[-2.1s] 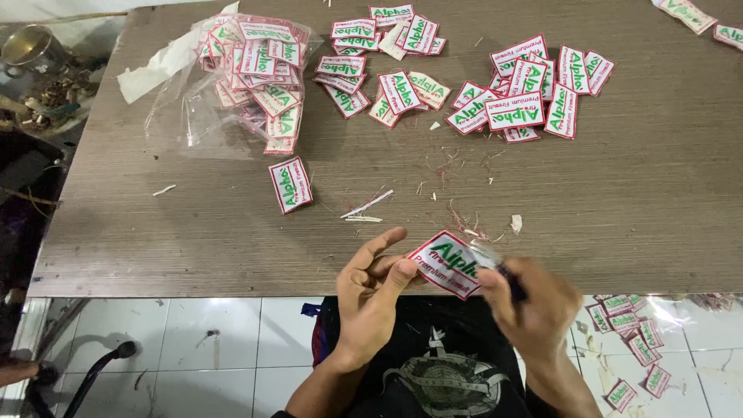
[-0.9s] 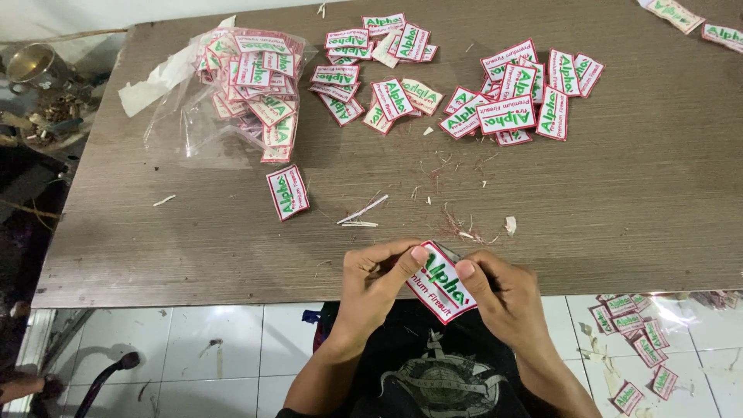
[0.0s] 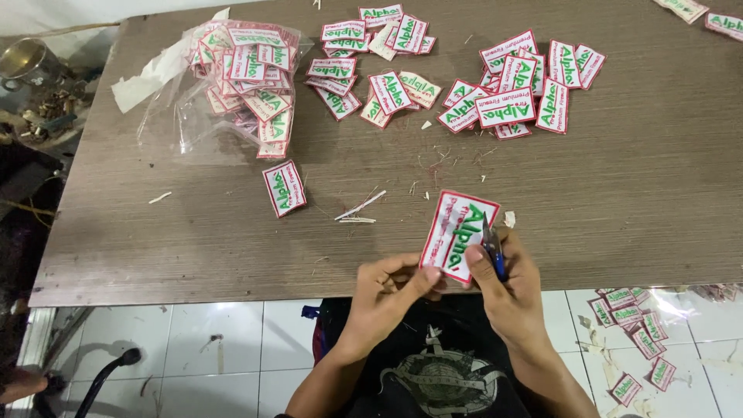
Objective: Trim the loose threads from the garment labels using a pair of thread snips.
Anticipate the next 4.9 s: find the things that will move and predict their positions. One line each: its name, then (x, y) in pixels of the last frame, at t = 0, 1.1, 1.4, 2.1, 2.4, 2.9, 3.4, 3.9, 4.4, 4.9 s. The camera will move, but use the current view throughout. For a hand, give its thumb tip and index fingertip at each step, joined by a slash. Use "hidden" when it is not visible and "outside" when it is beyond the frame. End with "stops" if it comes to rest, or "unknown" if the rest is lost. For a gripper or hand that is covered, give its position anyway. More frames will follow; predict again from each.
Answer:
blue-handled thread snips: (493, 248) (460, 270) (463, 272) (458, 277) (459, 276) (499, 256) (473, 269) (466, 271) (461, 272) (470, 271)
white Alpha label with red border: (460, 237) (436, 254) (437, 267) (434, 263) (433, 261) (436, 256) (429, 262) stops
left hand: (436, 275)/(445, 262) (414, 265)/(424, 260) (418, 272)/(428, 275) (418, 269)/(426, 276) (415, 269)/(423, 270) (414, 271)/(423, 263) (422, 275)/(435, 255) (420, 266)/(427, 274) stops
right hand: (471, 252)/(475, 248) (443, 278)/(469, 267) (445, 282)/(472, 262) (442, 285)/(463, 270) (446, 287)/(467, 268) (479, 267)/(500, 242) (458, 274)/(480, 261) (450, 276)/(471, 263) (447, 282)/(469, 268) (455, 276)/(468, 277)

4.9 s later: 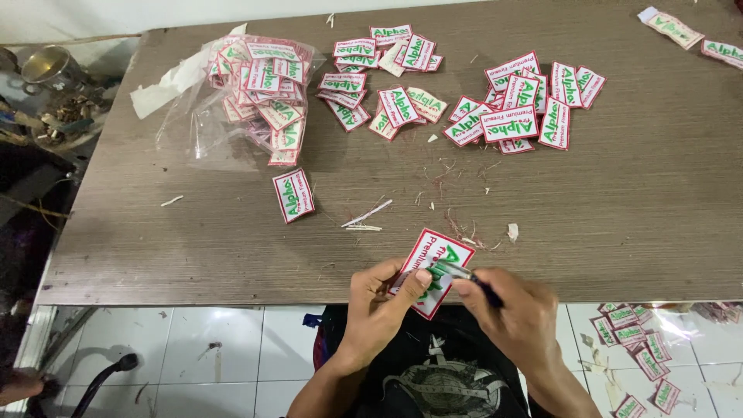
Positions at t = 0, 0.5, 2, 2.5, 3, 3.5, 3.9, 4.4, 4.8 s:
blue-handled thread snips: (474, 280) (502, 264) (462, 284) (462, 285) (470, 282) (475, 287) (474, 285) (504, 201) (521, 198)
white Alpha label with red border: (433, 272) (460, 256) (398, 245) (401, 245) (396, 247) (408, 246) (411, 248) (457, 188) (524, 143)
left hand: (427, 274)/(432, 282) (447, 293)/(454, 276) (427, 273)/(428, 285) (427, 276)/(424, 287) (425, 274)/(423, 287) (433, 279)/(433, 282) (434, 281)/(435, 283) (439, 283)/(443, 280) (440, 190)/(435, 172)
right hand: (460, 284)/(472, 285) (477, 258)/(474, 256) (448, 289)/(463, 284) (451, 288)/(473, 293) (454, 288)/(478, 283) (457, 295)/(479, 291) (461, 289)/(477, 289) (484, 195)/(486, 215) (507, 188)/(492, 196)

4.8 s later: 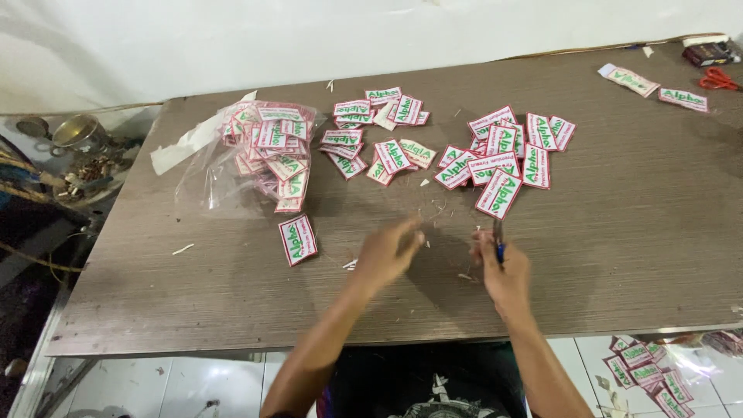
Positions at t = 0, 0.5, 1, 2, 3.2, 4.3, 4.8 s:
blue-handled thread snips: (499, 245) (487, 247) (489, 251) (532, 247) (469, 324) (478, 332) (472, 338)
white Alpha label with red border: (392, 156) (414, 186) (448, 258) (433, 269) (426, 335) (431, 322) (429, 323)
left hand: (424, 240)/(420, 224) (422, 204)/(412, 186) (452, 265)/(446, 235) (437, 252)/(439, 258) (427, 319)/(432, 325) (422, 322)/(429, 311) (423, 322)/(430, 315)
right hand: (485, 235)/(474, 244) (475, 236)/(479, 239) (477, 240)/(479, 251) (512, 243)/(508, 247) (451, 327)/(469, 312) (464, 337)/(475, 319) (456, 342)/(468, 328)

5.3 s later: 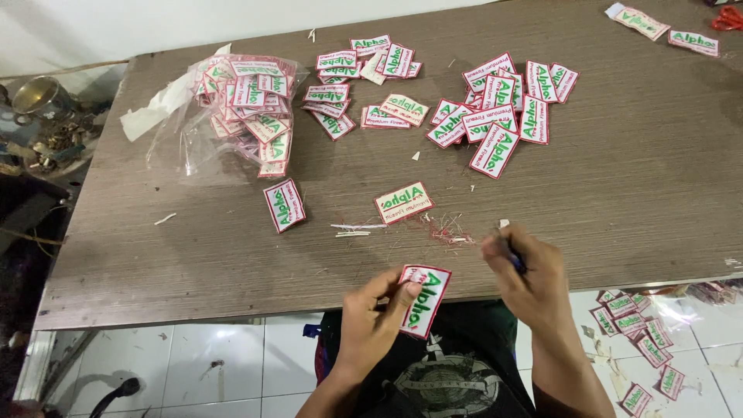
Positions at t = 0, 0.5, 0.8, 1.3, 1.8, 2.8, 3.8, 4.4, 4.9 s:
blue-handled thread snips: (511, 254) (471, 261) (463, 271) (465, 274) (460, 282) (462, 297) (461, 295) (476, 290) (480, 279)
white Alpha label with red border: (420, 300) (402, 276) (391, 273) (398, 280) (392, 289) (392, 288) (398, 290) (408, 281) (422, 268)
left hand: (416, 286)/(417, 293) (423, 300)/(421, 290) (400, 275)/(410, 270) (409, 284)/(415, 301) (415, 332)/(420, 293) (407, 288)/(409, 308) (413, 290)/(416, 308) (410, 310)/(378, 234) (424, 298)/(425, 283)
right hand: (487, 247)/(499, 261) (444, 265)/(435, 266) (449, 279)/(462, 258) (450, 273)/(469, 269) (442, 287)/(461, 268) (447, 305)/(465, 287) (444, 300)/(464, 289) (446, 286)/(457, 298) (458, 276)/(454, 279)

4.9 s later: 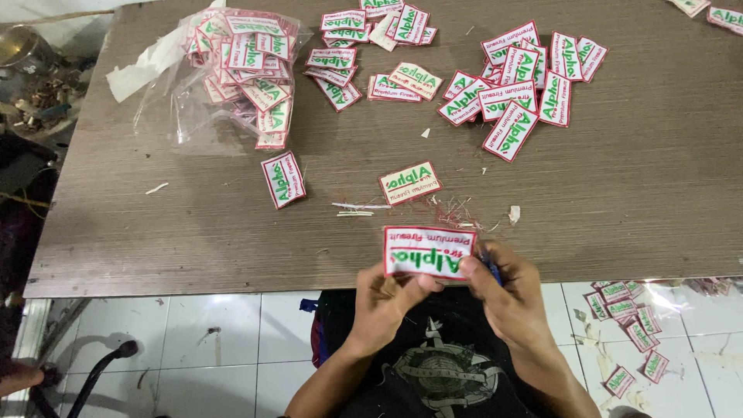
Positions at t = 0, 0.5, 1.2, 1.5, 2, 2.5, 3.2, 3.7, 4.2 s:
blue-handled thread snips: (490, 266) (474, 280) (492, 277) (500, 256) (458, 290) (504, 275) (493, 285) (471, 281) (469, 281)
white Alpha label with red border: (430, 252) (422, 264) (426, 271) (436, 277) (430, 263) (435, 267) (422, 274) (421, 282) (418, 287)
left hand: (432, 284)/(433, 268) (417, 269)/(413, 288) (423, 271)/(415, 296) (430, 278)/(420, 299) (435, 286)/(440, 280) (433, 274)/(432, 294) (416, 275)/(423, 279) (417, 273)/(409, 301) (413, 278)/(400, 303)
right hand: (466, 262)/(463, 264) (453, 287)/(486, 277) (471, 285)/(491, 270) (470, 252)/(472, 257) (458, 266)/(439, 267) (492, 285)/(494, 268) (463, 287)/(490, 271) (451, 285)/(478, 276) (449, 290)/(473, 276)

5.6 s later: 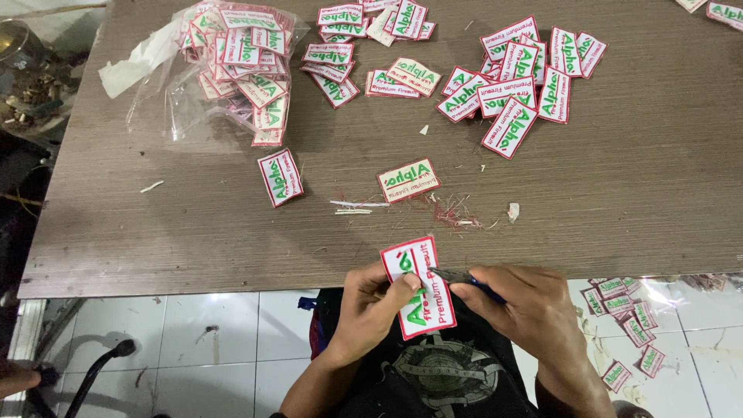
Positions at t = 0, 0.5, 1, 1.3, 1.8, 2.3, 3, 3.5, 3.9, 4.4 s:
blue-handled thread snips: (468, 281) (485, 289) (487, 274) (474, 265) (463, 275) (460, 277) (518, 260) (494, 270) (500, 273) (566, 255)
white Alpha label with red border: (418, 287) (437, 294) (433, 276) (439, 282) (438, 293) (439, 295) (451, 289) stops
left hand: (417, 276)/(419, 295) (429, 283)/(429, 304) (416, 274)/(425, 289) (419, 273)/(422, 289) (426, 276)/(417, 301) (422, 281)/(423, 305) (431, 278)/(437, 304) (430, 277)/(441, 262) (434, 278)/(447, 262) (426, 278)/(434, 269)
right hand: (457, 287)/(475, 281) (457, 278)/(455, 270) (476, 291)/(491, 265) (476, 277)/(482, 255) (464, 282)/(471, 265) (463, 284)/(470, 267) (509, 270)/(511, 254) (474, 276)/(508, 265) (484, 274)/(506, 266) (550, 257)/(579, 255)

